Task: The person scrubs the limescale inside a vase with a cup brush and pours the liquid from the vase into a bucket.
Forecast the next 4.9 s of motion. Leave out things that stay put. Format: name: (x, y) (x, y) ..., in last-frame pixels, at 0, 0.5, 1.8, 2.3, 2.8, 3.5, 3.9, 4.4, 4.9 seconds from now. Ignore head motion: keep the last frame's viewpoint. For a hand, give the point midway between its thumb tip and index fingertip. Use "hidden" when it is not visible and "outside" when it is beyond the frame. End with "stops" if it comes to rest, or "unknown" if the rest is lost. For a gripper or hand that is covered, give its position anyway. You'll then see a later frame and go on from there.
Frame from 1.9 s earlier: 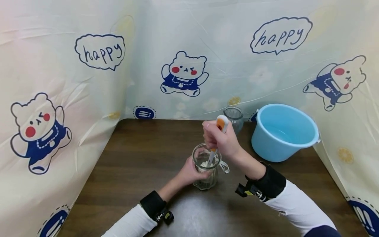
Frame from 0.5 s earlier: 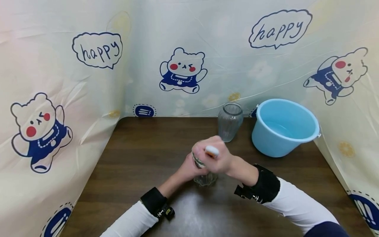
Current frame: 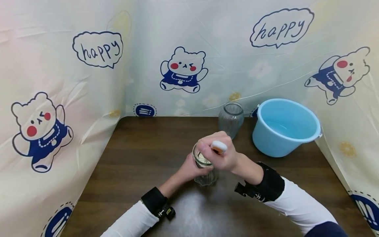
white and orange cup brush: (211, 154) (214, 152) (214, 147) (214, 143) (215, 143) (217, 140) (210, 144) (207, 138) (208, 134)
right hand: (197, 153) (200, 150) (211, 133) (213, 124) (216, 123) (220, 119) (205, 122) (198, 113) (197, 109)

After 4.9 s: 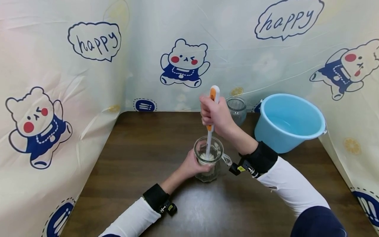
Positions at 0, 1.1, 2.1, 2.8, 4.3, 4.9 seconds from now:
white and orange cup brush: (210, 131) (210, 134) (213, 136) (210, 140) (199, 144) (200, 152)
right hand: (199, 106) (199, 108) (204, 112) (195, 121) (177, 139) (182, 145)

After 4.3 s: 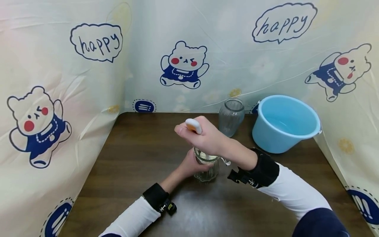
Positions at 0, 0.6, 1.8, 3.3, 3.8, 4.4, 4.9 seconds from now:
white and orange cup brush: (200, 142) (201, 150) (202, 151) (206, 145) (207, 146) (213, 142) (214, 140)
right hand: (178, 137) (183, 143) (185, 144) (191, 139) (195, 140) (204, 134) (205, 123)

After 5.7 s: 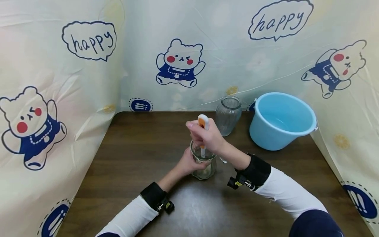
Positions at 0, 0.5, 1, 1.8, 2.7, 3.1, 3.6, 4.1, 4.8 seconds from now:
white and orange cup brush: (203, 145) (210, 140) (204, 143) (207, 145) (208, 144) (207, 145) (207, 144) (212, 140) (212, 143)
right hand: (188, 130) (199, 122) (185, 131) (195, 134) (200, 126) (202, 128) (199, 129) (206, 123) (202, 130)

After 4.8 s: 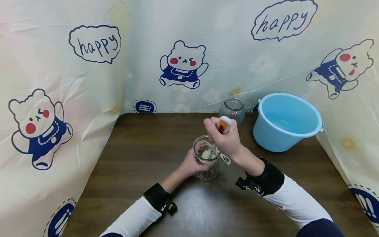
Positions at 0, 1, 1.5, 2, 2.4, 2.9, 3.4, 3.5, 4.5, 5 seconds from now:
white and orange cup brush: (214, 144) (214, 149) (215, 153) (214, 152) (215, 152) (217, 151) (212, 149) (213, 145) (208, 144) (211, 145)
right hand: (204, 131) (202, 136) (204, 144) (205, 142) (207, 142) (208, 142) (202, 139) (202, 134) (197, 130) (201, 131)

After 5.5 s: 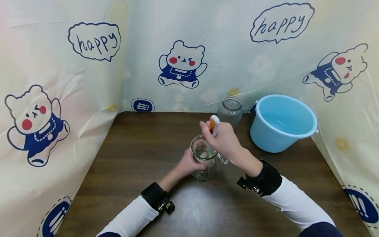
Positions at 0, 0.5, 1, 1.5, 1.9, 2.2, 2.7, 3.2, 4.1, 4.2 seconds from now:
white and orange cup brush: (210, 144) (212, 144) (229, 129) (258, 112) (291, 113) (271, 132) (257, 161) (260, 176) (263, 180) (263, 180)
right hand: (201, 131) (202, 133) (220, 114) (257, 100) (295, 82) (259, 113) (241, 142) (239, 159) (244, 161) (243, 159)

